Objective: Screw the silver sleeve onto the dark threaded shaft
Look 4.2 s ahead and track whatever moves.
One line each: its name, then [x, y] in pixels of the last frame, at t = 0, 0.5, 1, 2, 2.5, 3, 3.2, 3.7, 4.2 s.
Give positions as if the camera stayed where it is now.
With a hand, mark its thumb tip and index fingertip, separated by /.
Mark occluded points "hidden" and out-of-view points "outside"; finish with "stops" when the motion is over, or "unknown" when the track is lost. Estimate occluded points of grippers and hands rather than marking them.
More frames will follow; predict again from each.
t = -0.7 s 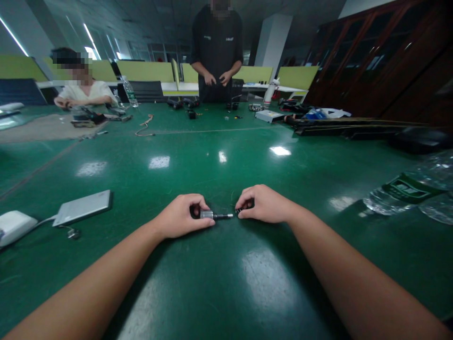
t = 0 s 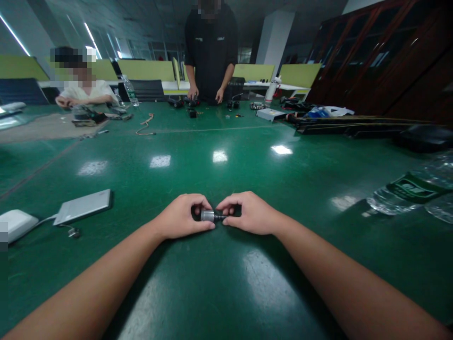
black coil spring: [225, 216] [226, 217] [227, 218] [231, 216] [237, 214] [244, 208] [243, 211] [224, 218] [226, 216]
right hand: [225, 223]/[216, 214] [220, 222]/[216, 218] [220, 222]/[217, 220] [229, 221]/[225, 219] [232, 220]/[229, 218] [241, 216]/[237, 214] [238, 219]/[235, 216] [228, 221]/[217, 207] [218, 221]/[216, 218]

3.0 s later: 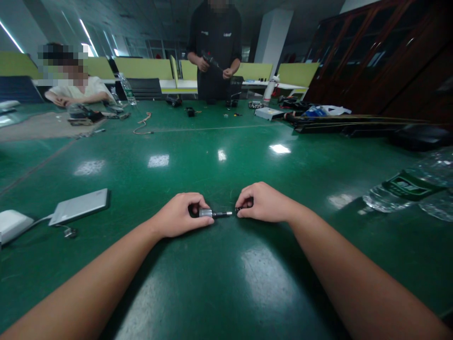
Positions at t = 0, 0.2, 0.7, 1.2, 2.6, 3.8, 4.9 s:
black coil spring: [243, 207] [242, 209] [223, 216] [225, 214] [228, 217] [237, 214] [225, 215]
right hand: [240, 215]/[236, 213] [237, 217]/[234, 215] [227, 219]/[216, 206] [217, 220]/[215, 217] [228, 222]/[225, 220] [236, 219]/[233, 217] [222, 220]/[216, 214]

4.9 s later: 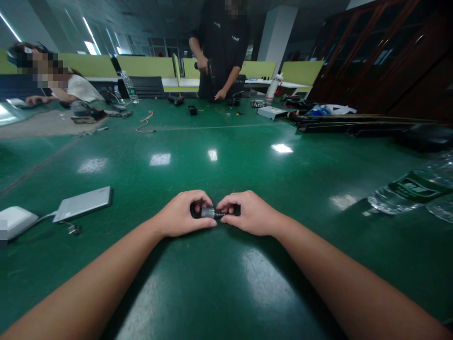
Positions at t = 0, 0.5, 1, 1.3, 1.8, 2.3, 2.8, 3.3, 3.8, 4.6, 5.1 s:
black coil spring: [225, 214] [226, 214] [224, 214] [224, 214] [225, 215] [224, 214] [227, 213] [239, 206] [223, 213] stops
left hand: [215, 224]/[211, 211] [215, 223]/[209, 215] [215, 222]/[208, 215] [214, 223]/[207, 215] [214, 222]/[207, 215] [213, 221]/[206, 215] [212, 220]/[204, 214] [211, 219]/[203, 212] [211, 220]/[205, 211] [209, 217]/[205, 207] [210, 216]/[206, 208]
right hand: [223, 220]/[216, 213] [219, 220]/[215, 217] [219, 219]/[217, 217] [217, 219]/[216, 218] [219, 222]/[217, 218] [220, 220]/[218, 217] [224, 219]/[223, 216] [235, 212]/[233, 212] [223, 218]/[210, 204] [217, 214]/[213, 209] [216, 215]/[212, 210]

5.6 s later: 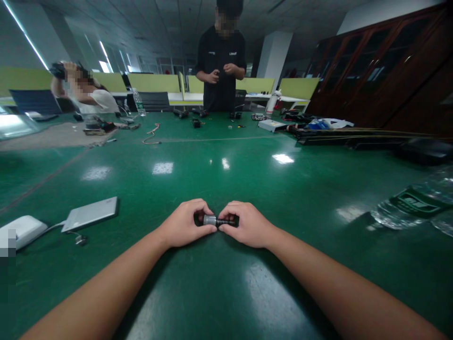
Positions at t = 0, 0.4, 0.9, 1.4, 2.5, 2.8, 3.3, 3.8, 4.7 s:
black coil spring: [226, 222] [228, 221] [234, 222] [240, 219] [227, 223] [228, 222] [228, 222] [232, 222] [244, 216]
right hand: [223, 228]/[220, 223] [225, 227]/[223, 223] [229, 226]/[227, 223] [235, 225]/[233, 223] [225, 229]/[219, 220] [221, 228]/[217, 223] [223, 227]/[220, 224] [226, 227]/[223, 225] [239, 221]/[237, 220]

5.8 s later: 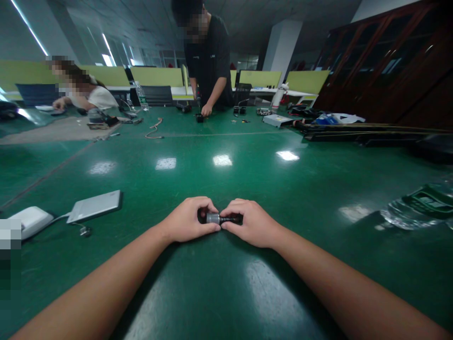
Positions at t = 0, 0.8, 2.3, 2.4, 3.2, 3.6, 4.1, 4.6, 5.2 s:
black coil spring: [230, 219] [234, 220] [244, 216] [238, 217] [231, 220] [232, 222] [233, 222] [236, 221] [240, 218]
right hand: [224, 225]/[220, 220] [228, 225]/[224, 222] [238, 222]/[234, 220] [234, 223]/[229, 218] [224, 226]/[220, 223] [224, 227]/[222, 225] [227, 228]/[224, 225] [231, 227]/[226, 225] [235, 225]/[232, 222]

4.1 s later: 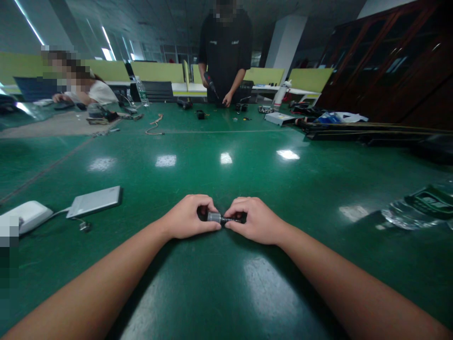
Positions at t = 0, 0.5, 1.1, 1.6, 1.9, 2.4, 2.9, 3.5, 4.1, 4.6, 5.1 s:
black coil spring: [234, 219] [237, 218] [241, 216] [247, 212] [246, 213] [230, 216] stops
right hand: [228, 225]/[224, 222] [231, 224]/[227, 222] [235, 222]/[232, 220] [242, 218]/[239, 217] [240, 220]/[237, 218] [226, 221]/[215, 212] [231, 224]/[222, 213] [225, 222]/[222, 219] stops

